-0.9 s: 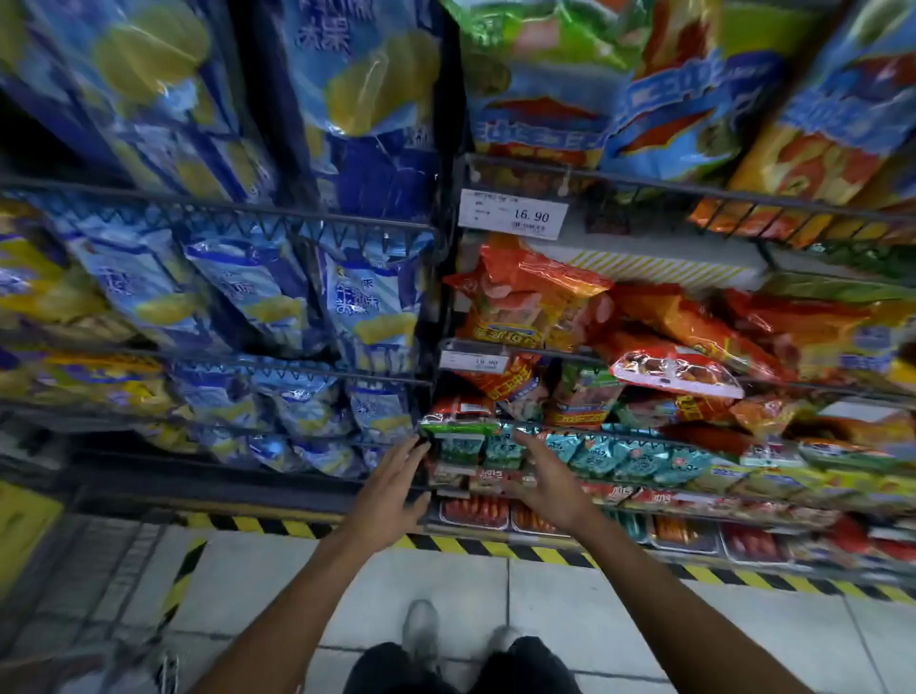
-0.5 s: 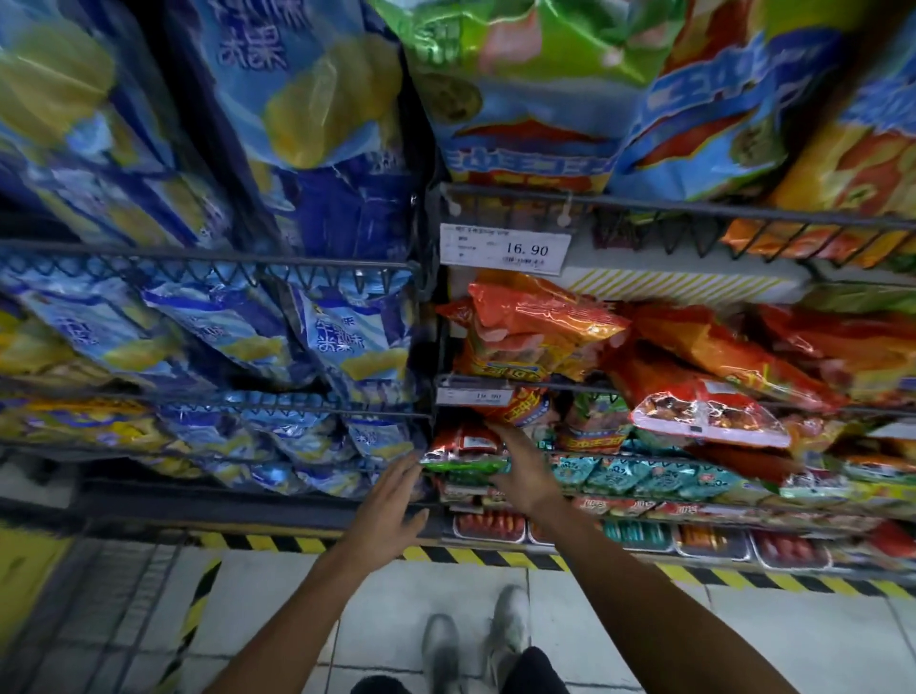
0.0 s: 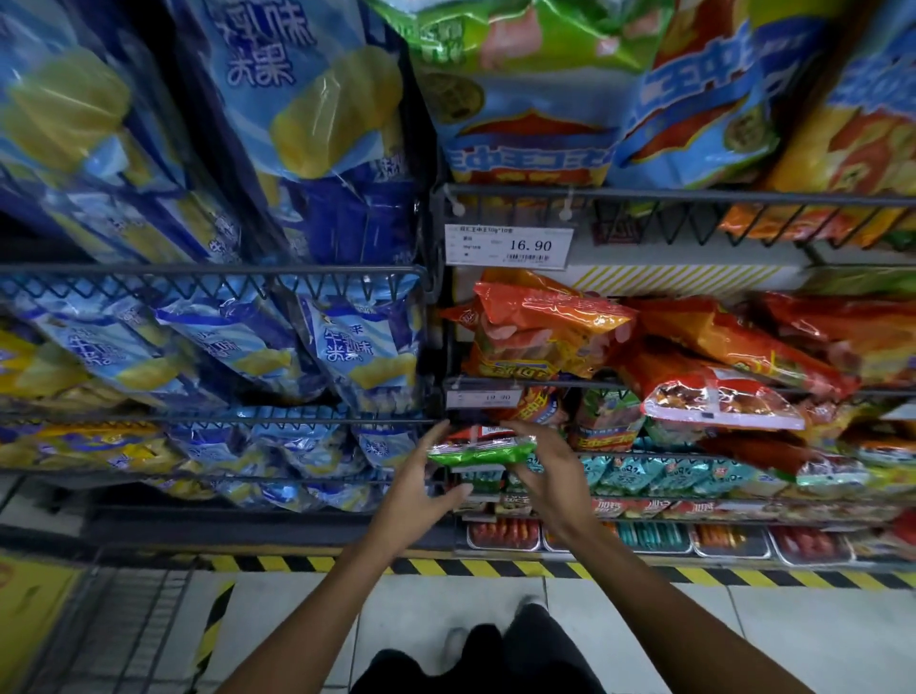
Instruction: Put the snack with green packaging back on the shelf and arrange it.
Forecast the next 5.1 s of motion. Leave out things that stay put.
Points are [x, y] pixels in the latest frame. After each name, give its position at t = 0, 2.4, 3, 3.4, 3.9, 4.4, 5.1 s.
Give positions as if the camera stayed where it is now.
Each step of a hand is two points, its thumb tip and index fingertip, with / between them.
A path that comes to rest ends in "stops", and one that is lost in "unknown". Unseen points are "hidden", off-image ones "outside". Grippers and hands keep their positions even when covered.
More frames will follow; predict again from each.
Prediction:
red sausage pack with green end: [481, 446] [493, 456] [509, 430] [503, 425] [503, 408] stops
red sausage pack with green end: [537, 408] [537, 408] [573, 408] [581, 404] stops
left hand: [470, 483]/[447, 424] [480, 477]/[472, 463] [494, 435]/[480, 408] [478, 431]/[469, 406] [475, 417]/[466, 396] [473, 479]/[485, 438] [471, 478]/[479, 427]
right hand: [508, 463]/[508, 423] [557, 416]/[563, 405] [594, 417]/[605, 409] [515, 446]/[528, 414] [519, 414]/[523, 416] [518, 404]/[519, 406] [509, 415]/[510, 428]

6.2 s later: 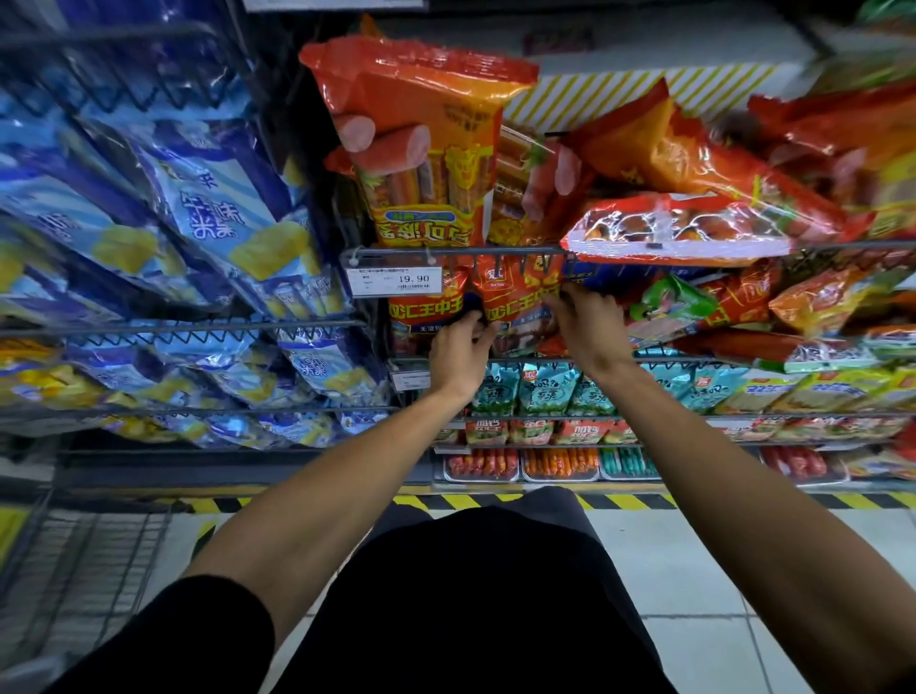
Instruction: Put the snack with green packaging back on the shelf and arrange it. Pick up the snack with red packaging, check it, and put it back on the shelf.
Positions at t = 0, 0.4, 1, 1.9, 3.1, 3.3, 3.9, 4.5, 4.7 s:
red sausage pack with green end: [515, 301] [510, 303] [498, 301] [510, 293] [543, 306] stops
red sausage pack with green end: [658, 312] [658, 312] [658, 312] [658, 312] [635, 328] [631, 331] [621, 366] [626, 384] [624, 380]
left hand: [496, 321]/[485, 319] [462, 310]/[460, 297] [440, 352]/[446, 304] [461, 366]/[480, 315] unknown
right hand: [549, 295]/[564, 317] [541, 289]/[550, 318] [518, 297]/[532, 320] [520, 309]/[534, 326] [660, 341]/[668, 332] [663, 350]/[679, 325] [684, 399]/[675, 381] [659, 387]/[659, 346] [659, 381]/[662, 341]

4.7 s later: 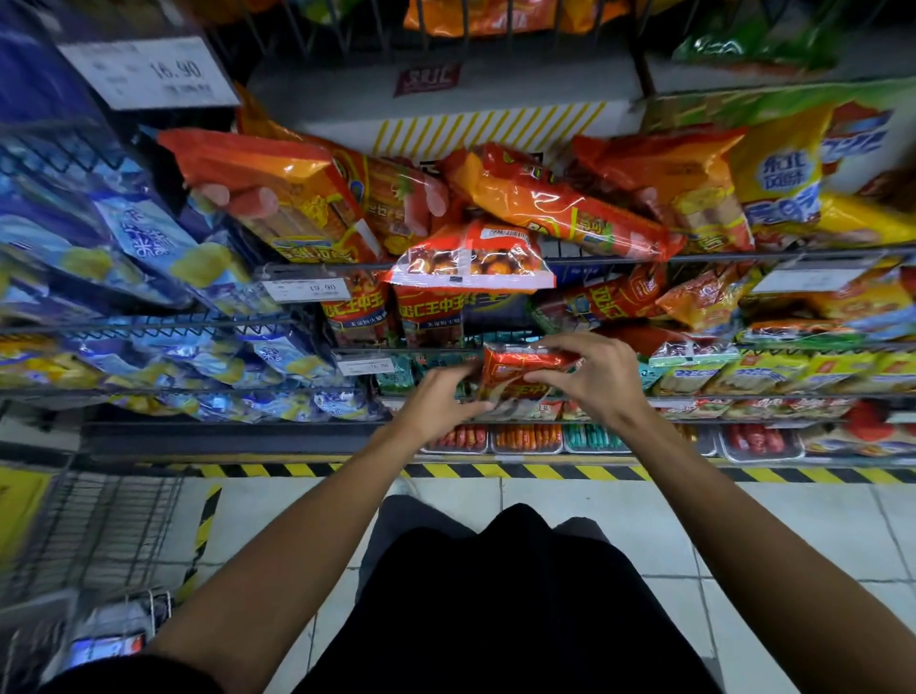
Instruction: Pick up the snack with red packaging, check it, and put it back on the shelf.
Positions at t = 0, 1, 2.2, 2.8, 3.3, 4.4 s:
red sausage pack with green end: [521, 371] [519, 316] [512, 311] [506, 302] [497, 298] [510, 298]
left hand: [493, 405]/[483, 368] [465, 360]/[459, 318] [446, 389]/[457, 336] [438, 371]/[455, 321] [422, 364]/[442, 322] [418, 340]/[406, 301]
right hand: [528, 376]/[541, 340] [532, 343]/[537, 319] [520, 332]/[535, 308] [525, 306]/[530, 322] [513, 304]/[526, 299] [442, 322]/[456, 335]

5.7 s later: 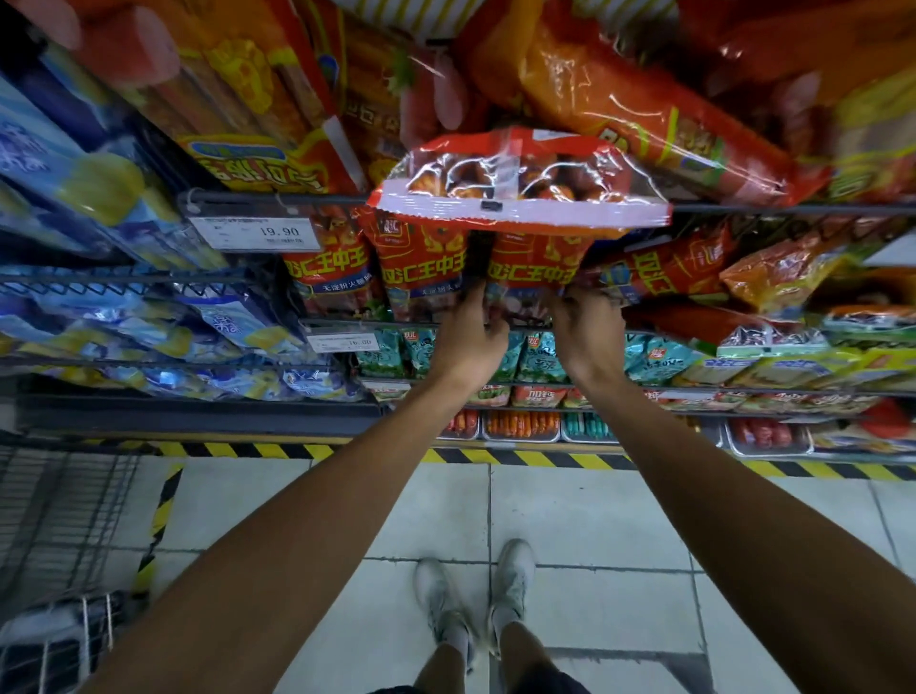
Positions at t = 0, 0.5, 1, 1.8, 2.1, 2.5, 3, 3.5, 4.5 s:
red sausage pack with green end: [532, 272] [512, 278] [532, 272] [524, 280] stops
left hand: [500, 312]/[493, 275] [484, 326]/[474, 271] [496, 345]/[513, 263] [486, 365]/[498, 299] [486, 361]/[492, 298] [496, 361]/[507, 305] [638, 277]/[640, 223] [613, 280]/[609, 258] [621, 266]/[597, 233]
right hand: [546, 285]/[556, 317] [533, 282]/[541, 307] [543, 332]/[551, 276] [561, 292]/[563, 279] [558, 294]/[550, 290] [577, 309]/[582, 289] [631, 317]/[641, 293] [627, 306]/[643, 292] [642, 291]/[652, 282]

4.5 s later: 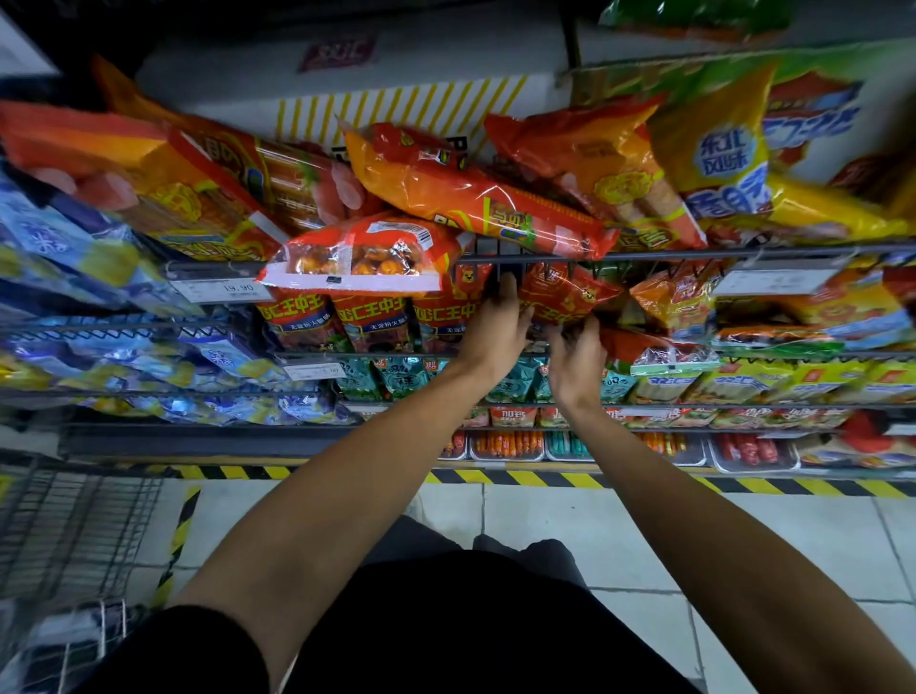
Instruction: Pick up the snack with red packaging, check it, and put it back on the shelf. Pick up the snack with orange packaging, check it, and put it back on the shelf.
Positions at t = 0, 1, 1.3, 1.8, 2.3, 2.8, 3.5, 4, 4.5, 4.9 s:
red sausage pack with green end: [563, 296] [522, 304] [522, 304] [521, 298] stops
red sausage pack with green end: [658, 352] [658, 352] [658, 352] [658, 352] [658, 352] [658, 352] [594, 335] [605, 309] [588, 330] [603, 364]
left hand: [527, 302]/[509, 275] [483, 350]/[479, 300] [461, 369]/[475, 313] [452, 373]/[474, 312] [467, 376]/[499, 327] [506, 375]/[523, 321] [587, 355]/[564, 327] [612, 313]/[575, 305] [585, 356]/[574, 335] [579, 380]/[567, 381]
right hand: [552, 321]/[565, 313] [538, 310]/[551, 286] [541, 306]/[559, 282] [540, 313]/[562, 279] [523, 348]/[548, 298] [544, 389]/[549, 334] [641, 359]/[651, 332] [674, 295]/[664, 324] [665, 378]/[674, 335] [651, 407]/[649, 381]

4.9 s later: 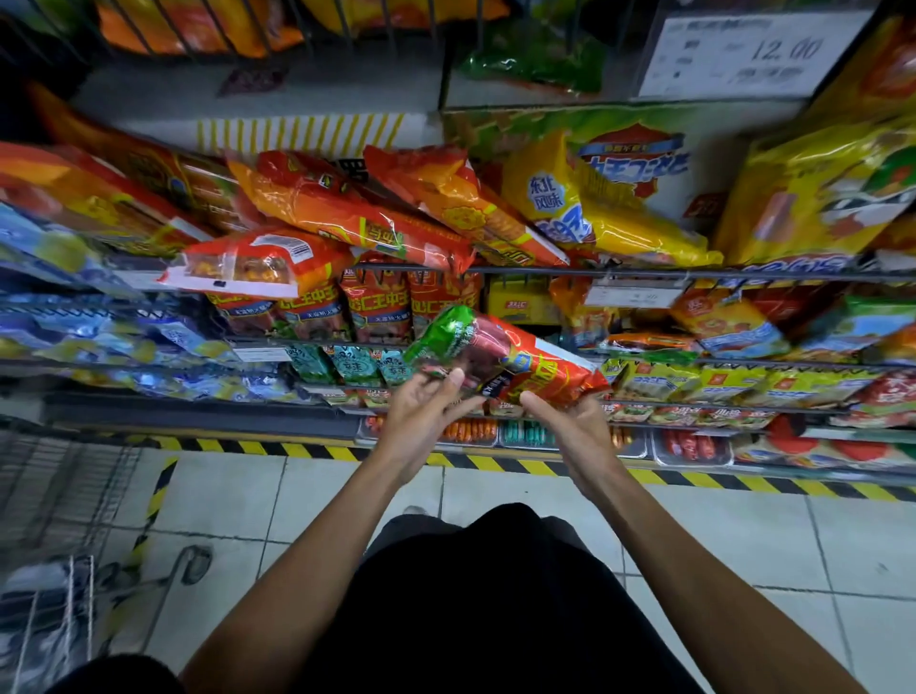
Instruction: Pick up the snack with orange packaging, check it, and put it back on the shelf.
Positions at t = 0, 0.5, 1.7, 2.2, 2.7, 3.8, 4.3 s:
red sausage pack with green end: [508, 361] [525, 385] [545, 308] [519, 307] [513, 302] [523, 299] [515, 299]
left hand: [460, 374]/[459, 374] [449, 405]/[434, 359] [473, 353]/[469, 316] [455, 360]/[463, 317] [454, 358]/[460, 312] [496, 312]/[487, 261] [466, 346]/[471, 301]
right hand: [521, 401]/[532, 378] [535, 387]/[557, 355] [542, 329]/[550, 336] [540, 310]/[534, 330] [541, 307]/[538, 343] [514, 319]/[549, 271] [507, 348]/[518, 305]

